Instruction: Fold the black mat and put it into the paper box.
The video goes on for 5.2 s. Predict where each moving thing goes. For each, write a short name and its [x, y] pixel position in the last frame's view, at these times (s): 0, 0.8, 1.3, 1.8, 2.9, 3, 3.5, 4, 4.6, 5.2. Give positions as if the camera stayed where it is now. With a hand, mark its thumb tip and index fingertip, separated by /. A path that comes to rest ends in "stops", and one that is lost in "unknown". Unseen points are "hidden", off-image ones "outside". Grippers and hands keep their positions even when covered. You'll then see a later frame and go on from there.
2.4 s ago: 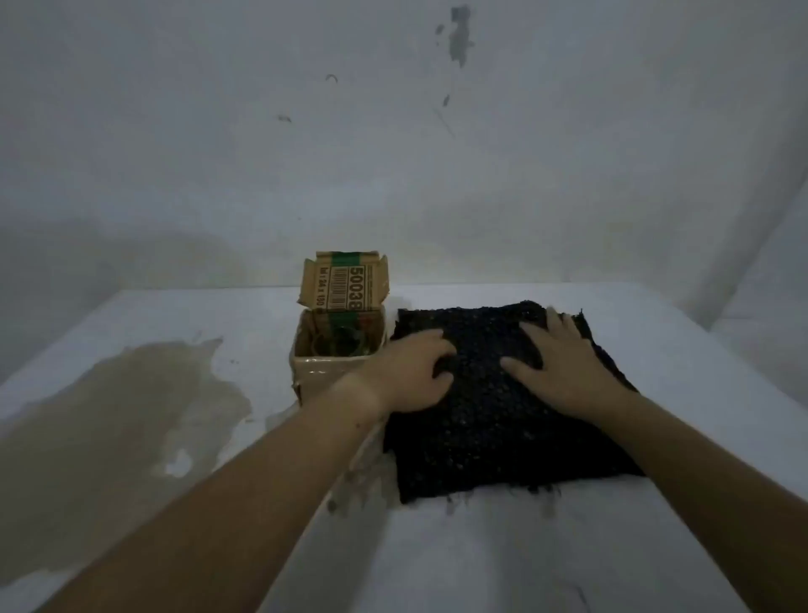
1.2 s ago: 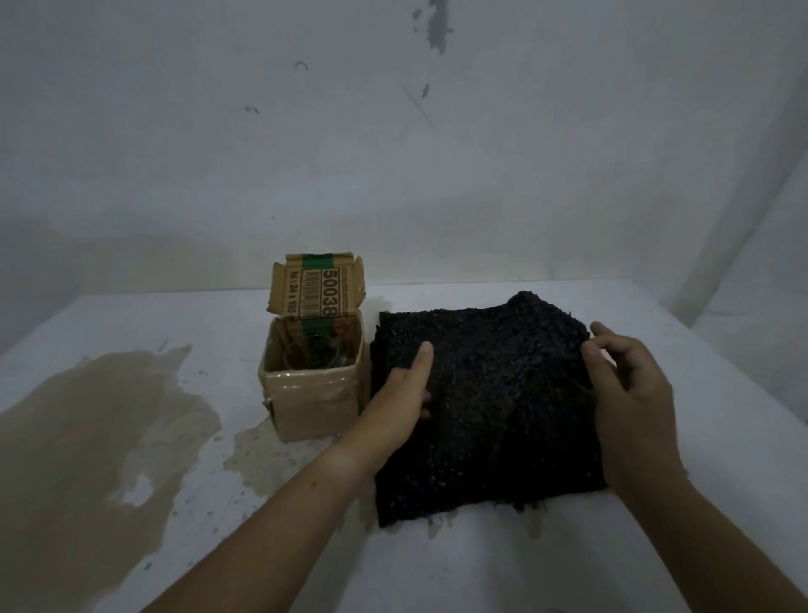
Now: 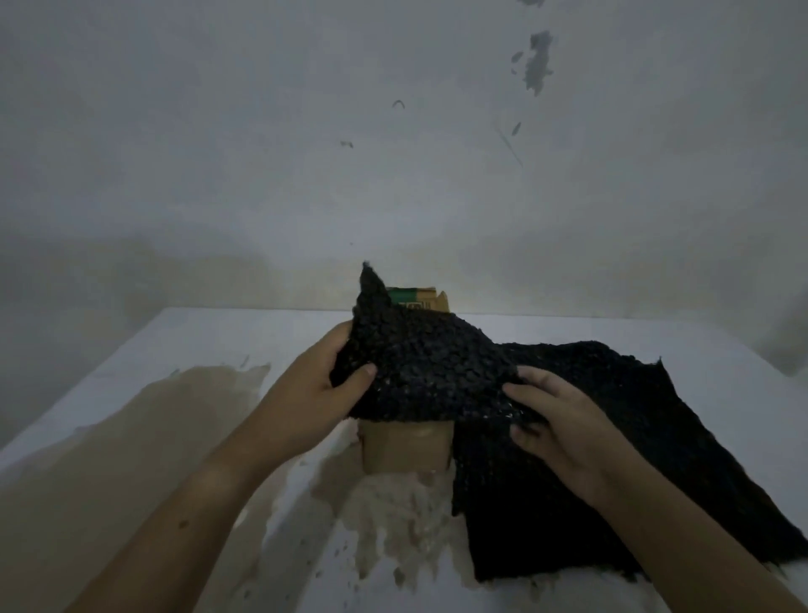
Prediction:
black bubble-wrap mat: [427, 363] [406, 395] [408, 390] [408, 398] [404, 397] [400, 397] [403, 395] [396, 392] [408, 382] [405, 381]
left hand: [376, 355]/[382, 310] [382, 391]/[388, 356] [395, 394]/[392, 379] [382, 401]/[396, 365] [390, 395]/[396, 374] [390, 395]/[395, 372] [392, 395]/[396, 359] [390, 435]/[380, 410] [390, 432]/[385, 413] [371, 369]/[375, 372]
right hand: [499, 387]/[502, 370] [432, 386]/[432, 371] [418, 383]/[432, 377] [425, 386]/[416, 357] [414, 393]/[453, 420] [408, 392]/[445, 417] [421, 426]/[425, 394] [420, 399]/[428, 409] [418, 439]/[428, 430] [424, 445]/[447, 420]

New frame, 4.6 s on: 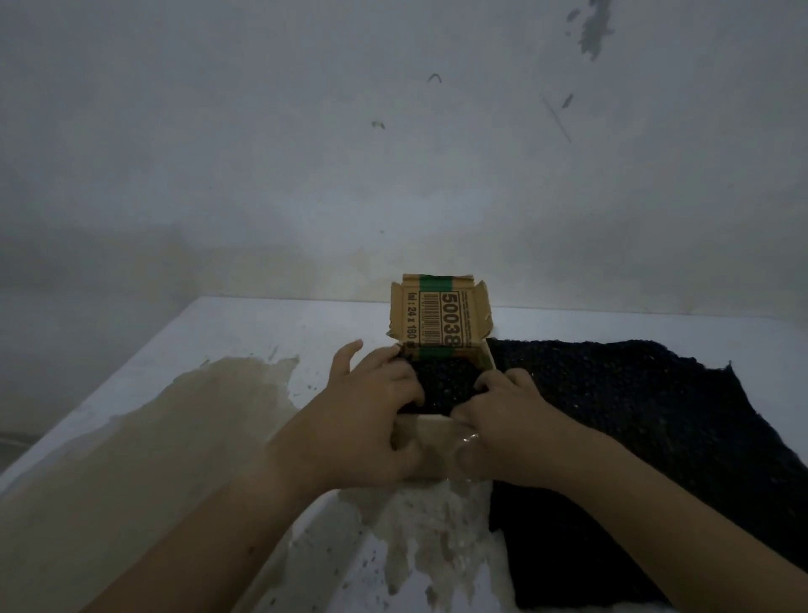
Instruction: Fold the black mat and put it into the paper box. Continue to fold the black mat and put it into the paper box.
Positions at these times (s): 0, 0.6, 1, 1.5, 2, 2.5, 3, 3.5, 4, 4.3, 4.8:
black bubble-wrap mat: [627, 415] [627, 415] [627, 415] [627, 415] [627, 415] [627, 415] [627, 415] [627, 415] [627, 415] [754, 497] [773, 504]
left hand: [424, 442]/[418, 419] [403, 371]/[407, 373] [393, 389]/[409, 372] [393, 388]/[421, 368] [406, 376]/[412, 363] [450, 407]/[411, 398] [471, 379]/[439, 353] [550, 480]/[508, 491] [525, 475]/[520, 497] [579, 453]/[548, 460] [580, 454]/[586, 432]
right hand: [454, 447]/[464, 438] [460, 454]/[485, 426] [458, 454]/[480, 424] [466, 406]/[431, 353] [456, 387]/[464, 370] [451, 434]/[487, 411] [466, 422]/[472, 380] [737, 489]/[764, 483] [734, 503]/[759, 514] [727, 501]/[788, 483] [796, 479]/[803, 486]

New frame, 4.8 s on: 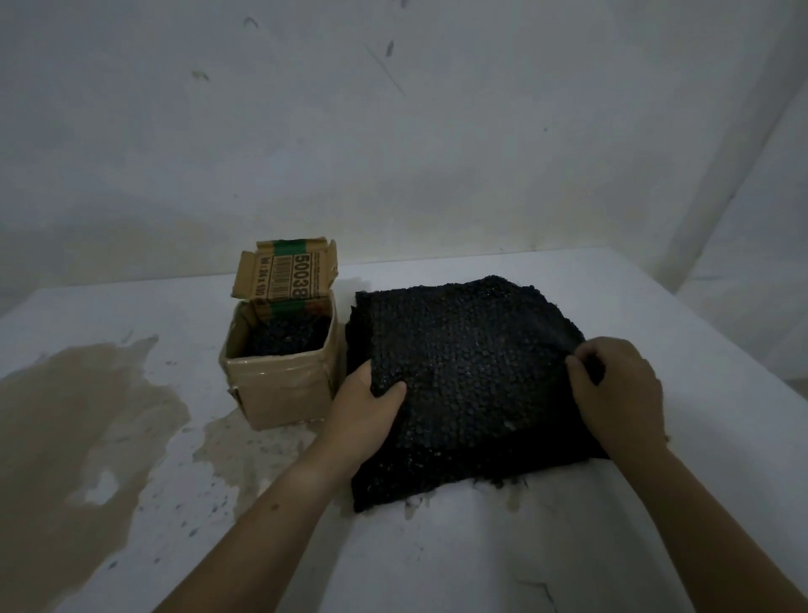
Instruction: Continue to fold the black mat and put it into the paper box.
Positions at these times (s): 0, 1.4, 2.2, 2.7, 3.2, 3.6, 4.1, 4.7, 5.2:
black bubble-wrap mat: [470, 364] [302, 328] [275, 327] [276, 315] [274, 310] [275, 310] [274, 314] [292, 312] [292, 312]
left hand: [405, 372]/[408, 353] [227, 358]/[218, 305] [267, 357]/[259, 370] [249, 378]/[255, 365] [246, 368]/[234, 393] [254, 383]/[231, 395] [253, 391]/[236, 395] [254, 336]/[261, 322] [261, 340]/[261, 328]
right hand: [573, 363]/[576, 366] [330, 306]/[376, 251] [269, 387]/[297, 343] [295, 388]/[290, 352] [293, 347]/[303, 360] [298, 367]/[316, 343] [293, 394]/[318, 379] [292, 339]/[328, 361] [275, 347]/[318, 352]

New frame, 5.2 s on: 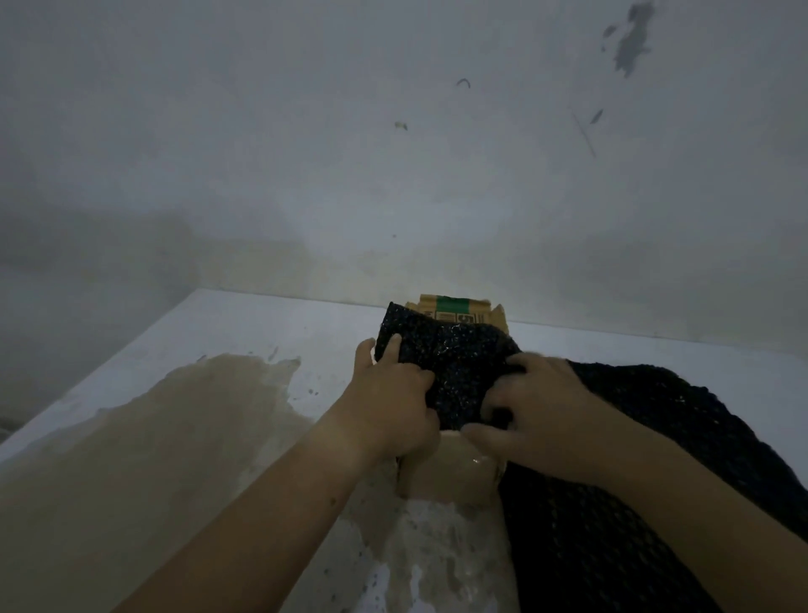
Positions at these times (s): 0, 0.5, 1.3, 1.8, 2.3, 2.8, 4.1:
black bubble-wrap mat: [457, 373] [450, 375] [457, 385] [454, 385] [458, 391] [461, 399] [445, 400]
left hand: [430, 401]/[422, 383] [426, 402]/[423, 384] [434, 417]/[433, 395] [437, 408]/[441, 341] [437, 412]/[443, 352] [437, 423]/[431, 397] [416, 415]/[416, 385]
right hand: [463, 421]/[495, 430] [485, 408]/[479, 374] [474, 403]/[476, 371] [475, 419]/[451, 368] [483, 410]/[479, 372] [463, 414]/[494, 447] [454, 444]/[441, 432]

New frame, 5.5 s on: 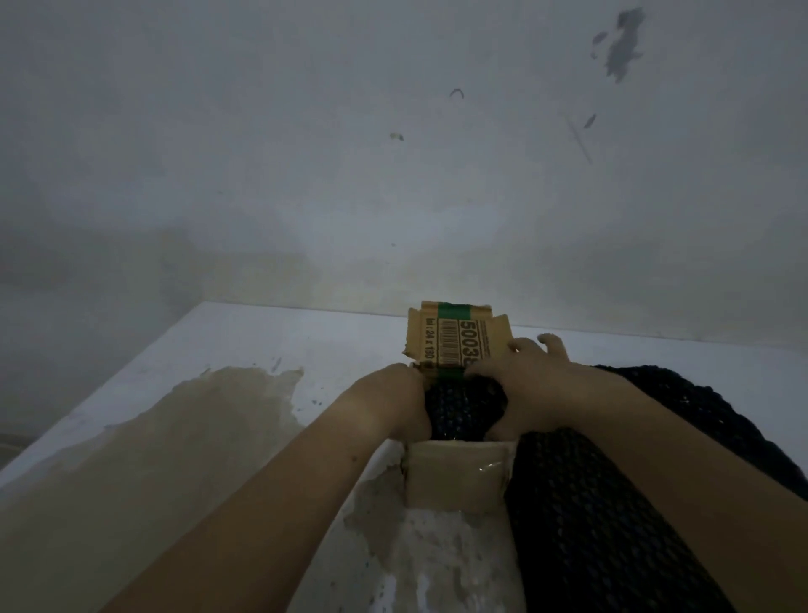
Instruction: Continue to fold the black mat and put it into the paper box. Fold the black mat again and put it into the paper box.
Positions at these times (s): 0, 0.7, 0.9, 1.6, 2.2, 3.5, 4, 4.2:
black bubble-wrap mat: [638, 487] [638, 487] [638, 487] [638, 487] [638, 487] [758, 478] [457, 397] [460, 429]
left hand: [413, 417]/[416, 411] [447, 481]/[425, 456] [434, 477]/[424, 449] [593, 519]/[562, 521] [579, 514]/[577, 534] [618, 394]/[609, 385] [395, 328]/[346, 316] [395, 382]/[356, 337]
right hand: [481, 432]/[459, 367] [486, 493]/[504, 467] [487, 470]/[495, 468] [636, 475]/[633, 457] [780, 533]/[801, 546] outside [575, 376]/[577, 381] [547, 425]/[571, 373]

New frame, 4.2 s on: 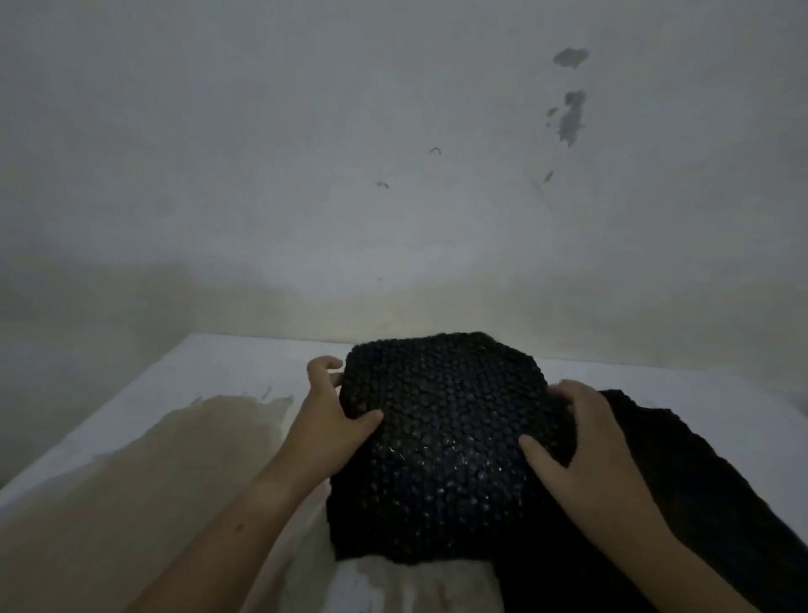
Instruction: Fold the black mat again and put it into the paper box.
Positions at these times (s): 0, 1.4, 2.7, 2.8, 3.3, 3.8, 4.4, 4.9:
black bubble-wrap mat: [442, 449] [441, 430] [440, 437] [441, 439] [438, 442] [442, 448] [441, 455] [445, 457]
left hand: [382, 404]/[347, 364] [414, 469]/[420, 420] [428, 439]/[408, 445] [425, 426]/[422, 427] [416, 430]/[417, 421] [424, 434]/[413, 434] [424, 436]/[440, 396] [420, 450]/[414, 441]
right hand: [518, 439]/[537, 393] [457, 487]/[465, 437] [459, 448]/[444, 388] [461, 448]/[441, 392] [464, 437]/[450, 374] [464, 438]/[444, 406] [470, 433]/[453, 403] [463, 448]/[449, 418]

